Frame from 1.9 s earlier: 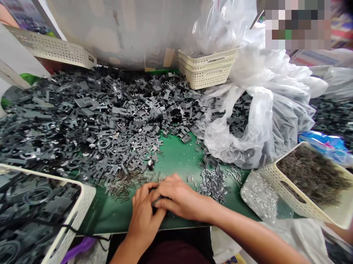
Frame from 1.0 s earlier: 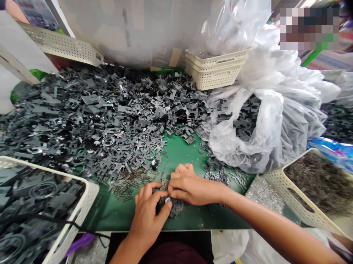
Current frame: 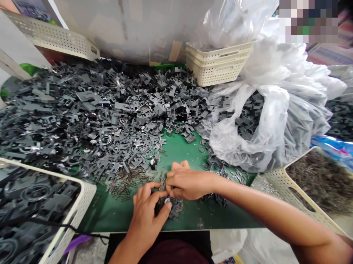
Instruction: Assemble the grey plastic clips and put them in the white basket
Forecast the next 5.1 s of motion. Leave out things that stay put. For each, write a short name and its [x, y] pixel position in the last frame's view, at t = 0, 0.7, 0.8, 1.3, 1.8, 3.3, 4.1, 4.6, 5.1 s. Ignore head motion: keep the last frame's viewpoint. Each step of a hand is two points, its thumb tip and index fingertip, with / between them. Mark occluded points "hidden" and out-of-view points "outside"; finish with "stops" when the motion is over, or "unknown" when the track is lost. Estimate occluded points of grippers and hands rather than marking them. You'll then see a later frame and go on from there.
grey clip cover plate: [189, 136] [181, 154] [173, 185] [174, 207] [176, 205] hidden hidden hidden hidden
grey clip base plate: hidden hidden hidden hidden hidden hidden [145, 124] [164, 203] [173, 192]
left hand: [165, 202]/[168, 196] [156, 199]/[155, 188] [157, 199]/[160, 183] [166, 211]/[169, 196] [169, 209]/[174, 192] unknown
right hand: [171, 194]/[174, 196] [183, 155]/[180, 153] [176, 173]/[173, 171] [193, 199]/[185, 191] [183, 207]/[181, 200] [160, 193]/[157, 195] [141, 126]/[139, 121] [181, 192]/[175, 184] [195, 178]/[196, 183]

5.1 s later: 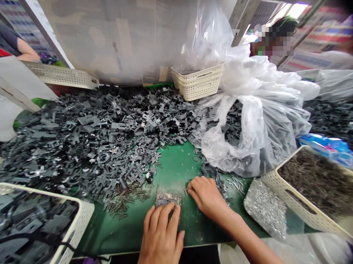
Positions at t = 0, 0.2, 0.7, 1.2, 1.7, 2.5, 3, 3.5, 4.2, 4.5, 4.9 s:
grey clip base plate: [168, 204] [167, 206] [167, 206] [156, 207] [160, 208] [165, 200] [164, 203] [167, 206] [167, 206] [166, 207] [167, 204]
left hand: [180, 228]/[180, 209] [148, 198]/[155, 188] [138, 186]/[142, 181] [148, 199]/[153, 195] [155, 205]/[160, 201] [153, 189]/[157, 190] [151, 202]/[154, 199] [156, 214]/[161, 200] [158, 215]/[163, 206] [161, 214]/[168, 208] [160, 213]/[169, 209]
right hand: [190, 188]/[191, 193] [191, 188]/[191, 192] [177, 193]/[176, 193] [159, 209]/[160, 204] [161, 211]/[161, 208] [176, 194]/[178, 200] [169, 200]/[172, 206] [169, 212]/[175, 222] [173, 207]/[177, 215] [172, 206]/[178, 210] [167, 196]/[172, 197]

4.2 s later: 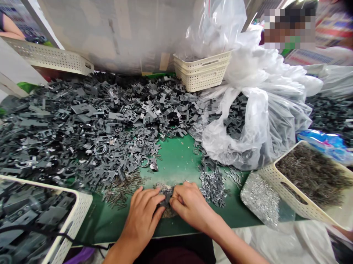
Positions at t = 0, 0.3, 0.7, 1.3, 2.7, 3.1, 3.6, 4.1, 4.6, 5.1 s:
grey clip base plate: [167, 197] [166, 198] [167, 195] [166, 193] [165, 207] [169, 206] stops
grey plastic ring piece: [154, 165] [154, 165] [154, 165] [147, 185] [159, 197] [162, 200] [163, 200] [163, 201] [163, 193] [163, 193]
grey slotted cover plate: hidden hidden hidden hidden hidden hidden hidden hidden [178, 130] [169, 143]
left hand: [158, 205]/[163, 197] [161, 205]/[168, 199] [160, 204]/[169, 200] [153, 188]/[154, 186] [161, 203]/[164, 194] [161, 203]/[163, 198] [160, 203]/[163, 198] [160, 202]/[163, 197] [161, 204]/[160, 199] [161, 204]/[160, 200]
right hand: [174, 198]/[177, 205] [172, 197]/[178, 201] [168, 188]/[172, 189] [159, 197]/[161, 189] [159, 197]/[160, 197] [169, 199]/[168, 198] [167, 194]/[169, 197] [167, 194]/[171, 197] [175, 139]/[174, 138] [172, 149]/[173, 146]

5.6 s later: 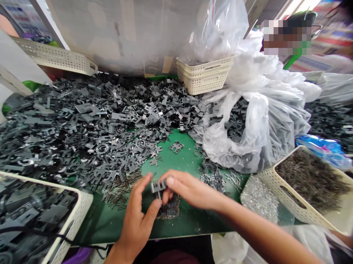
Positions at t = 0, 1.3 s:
grey clip base plate: [169, 208] [157, 235]
grey slotted cover plate: [159, 186] [161, 231]
left hand: [155, 200]/[150, 182] [156, 239]/[158, 221]
right hand: [168, 174]/[161, 181] [166, 238]/[156, 224]

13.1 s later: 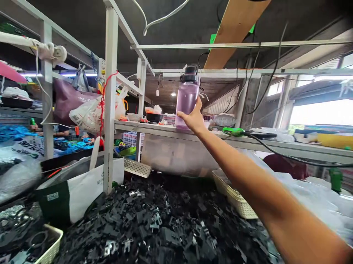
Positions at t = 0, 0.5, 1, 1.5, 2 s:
purple water bottle: [188, 99] [186, 107] hidden hidden hidden
right hand: [177, 111]/[196, 92] [183, 119]/[190, 108] outside outside unknown

